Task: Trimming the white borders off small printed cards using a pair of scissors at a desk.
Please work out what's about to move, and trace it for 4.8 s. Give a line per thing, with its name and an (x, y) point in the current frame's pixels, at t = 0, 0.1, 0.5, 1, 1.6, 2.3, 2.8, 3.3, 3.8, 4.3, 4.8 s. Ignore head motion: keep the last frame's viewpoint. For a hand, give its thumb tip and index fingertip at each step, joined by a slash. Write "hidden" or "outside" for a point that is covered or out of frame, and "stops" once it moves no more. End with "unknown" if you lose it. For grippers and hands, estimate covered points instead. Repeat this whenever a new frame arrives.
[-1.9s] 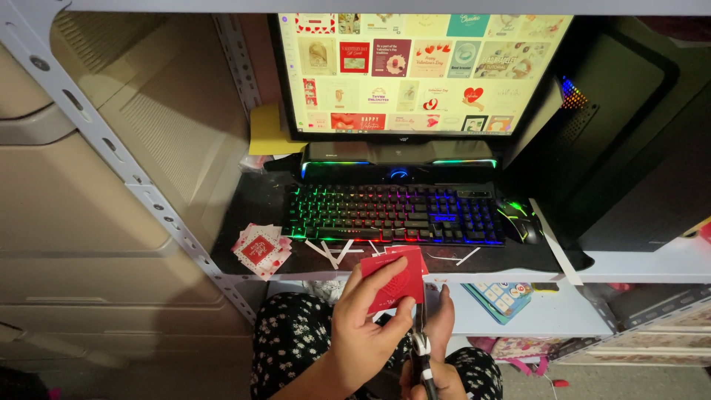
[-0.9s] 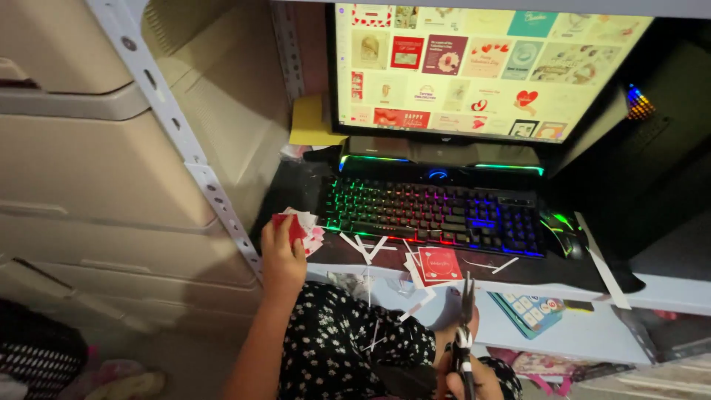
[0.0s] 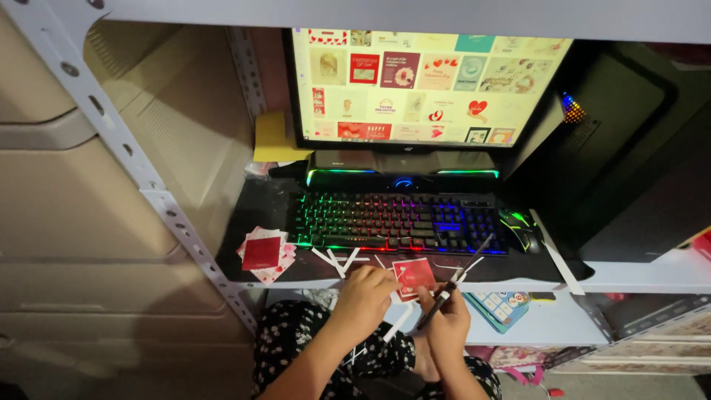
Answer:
black and white scissors: (449, 288) (447, 288) (448, 288) (442, 294) (450, 297) (502, 294) (504, 295) (509, 313) (511, 315) (534, 324) (505, 329)
red Valentine's card with circle and white hearts: (414, 277) (412, 276) (411, 266) (408, 272) (412, 273) (441, 274) (441, 278) (431, 290) (422, 327) (435, 310) (427, 297)
left hand: (386, 296)/(400, 284) (385, 296)/(401, 286) (399, 278)/(392, 250) (395, 271)/(397, 254) (399, 273)/(401, 248) (393, 271)/(392, 253) (405, 293)/(394, 266) (416, 302)/(422, 286) (400, 325)/(425, 326) (435, 344)/(430, 294) (423, 316)/(420, 310)
right hand: (422, 290)/(430, 292) (421, 289)/(428, 290) (418, 287)/(427, 284) (408, 304)/(416, 295) (417, 301)/(426, 295) (455, 292)/(464, 292) (454, 295)/(463, 296) (445, 314)/(459, 311) (451, 329)/(458, 325) (461, 323)/(471, 320) (442, 328)/(453, 324)

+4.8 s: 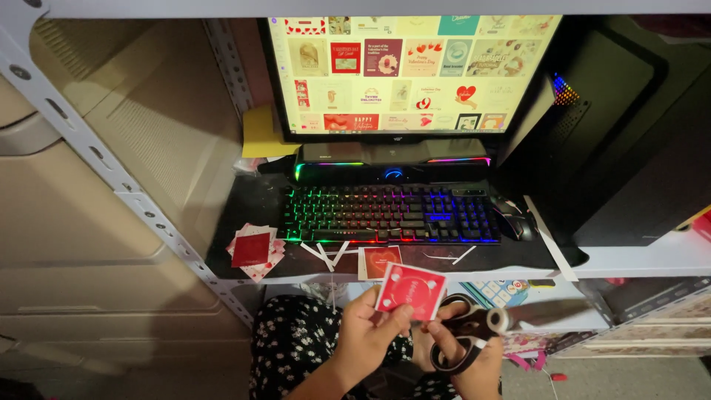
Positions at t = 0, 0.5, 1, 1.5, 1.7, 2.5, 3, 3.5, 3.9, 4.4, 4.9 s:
black and white scissors: (494, 321) (418, 334) (418, 330) stops
red Valentine's card with circle and white hearts: (411, 292) (389, 266) stops
left hand: (409, 311)/(407, 305) (388, 284)/(389, 269) (390, 286)/(391, 275) stops
right hand: (431, 322)/(443, 317) (409, 377)/(388, 354) (416, 379)/(398, 381) (412, 372)/(396, 384) (413, 374)/(393, 369) (414, 372)/(397, 380) (415, 371)/(391, 360) (415, 368)/(390, 361) (415, 367)/(391, 368) (413, 367)/(389, 366) (412, 368)/(396, 384)

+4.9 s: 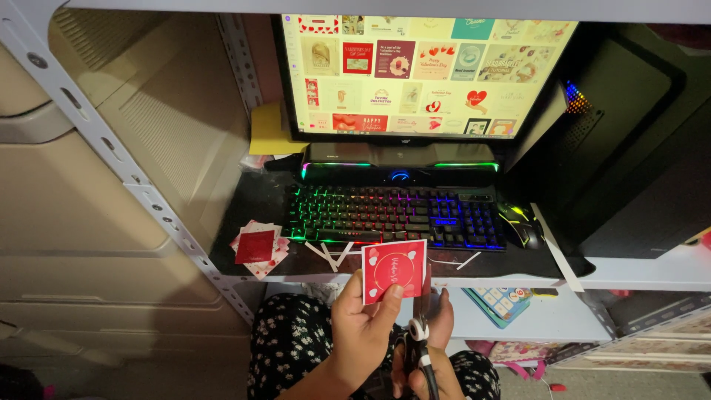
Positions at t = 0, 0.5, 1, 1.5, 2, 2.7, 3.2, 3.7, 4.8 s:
left hand: (397, 288)/(397, 281) (395, 295)/(376, 261) (395, 295)/(387, 264) (396, 294)/(387, 264) (397, 296)/(388, 266) (397, 297)/(387, 267) (398, 301)/(390, 272) (396, 303)/(389, 272) (390, 302)/(378, 270)
right hand: (415, 371)/(397, 387) (418, 366)/(401, 388) (414, 369)/(398, 389) (413, 372)/(402, 394) (415, 368)/(396, 386) (411, 375)/(399, 380) (408, 371)/(443, 295) (407, 366)/(445, 293) (448, 292)/(425, 289)

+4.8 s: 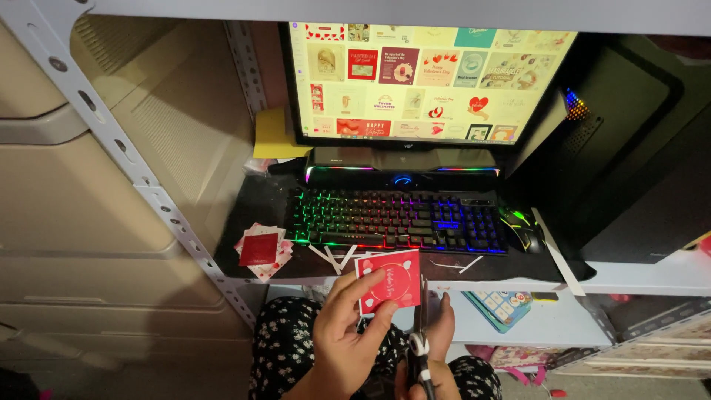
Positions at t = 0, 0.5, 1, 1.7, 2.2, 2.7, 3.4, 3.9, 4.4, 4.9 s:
black and white scissors: (419, 343) (418, 347) (417, 345) (419, 347) (416, 343) (420, 343) (468, 317) (522, 304) (432, 323) (421, 334)
red Valentine's card with circle and white hearts: (389, 281) (387, 279) (388, 280) (389, 281) (389, 280) (394, 286) (399, 298) (419, 294) (389, 268) (395, 270)
left hand: (391, 305)/(380, 274) (390, 303)/(378, 272) (393, 303)/(380, 273) (393, 304)/(381, 273) (392, 302)/(381, 273) (396, 308)/(386, 277) (383, 307)/(399, 286) (411, 335)/(401, 259) (393, 290)/(394, 276) (398, 291)/(400, 277)
right hand: (448, 297)/(425, 293) (417, 384)/(398, 399) (415, 388)/(402, 398) (416, 386)/outside (447, 295)/(428, 291) (411, 383)/outside (434, 347)/(420, 335) (442, 307)/(454, 303) (434, 306)/(432, 297) (416, 380)/(391, 367)

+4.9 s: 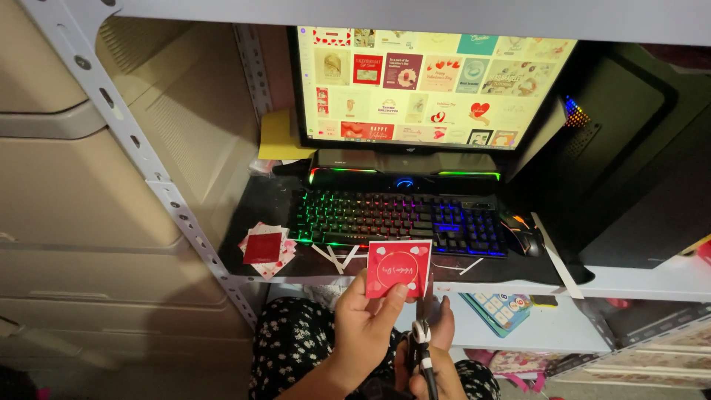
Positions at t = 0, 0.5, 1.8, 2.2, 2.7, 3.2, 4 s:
left hand: (400, 289)/(403, 276) (402, 291)/(406, 278) (401, 290)/(401, 280) (401, 291)/(401, 279) (401, 290)/(400, 282) (402, 290)/(401, 283) (398, 296)/(360, 251)
right hand: (417, 376)/(392, 365) (418, 372)/(392, 365) (415, 370)/(388, 363) (415, 369)/(388, 365) (449, 296)/(427, 295) stops

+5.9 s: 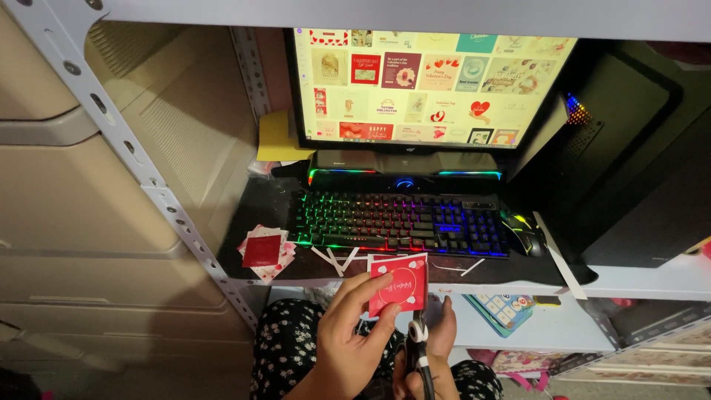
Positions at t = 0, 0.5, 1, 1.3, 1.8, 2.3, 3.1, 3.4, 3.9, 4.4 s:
black and white scissors: hidden hidden (426, 333) (477, 307) (499, 302) (429, 325) (415, 334) stops
red Valentine's card with circle and white hearts: (398, 286) (400, 291) (400, 296) (400, 310) (415, 302) (388, 263) (392, 266) stops
left hand: (394, 305)/(388, 276) (397, 311)/(390, 282) (393, 312)/(392, 282) (386, 312)/(406, 294) (421, 325)/(422, 306) (394, 285)/(394, 269) (397, 288)/(399, 277) stops

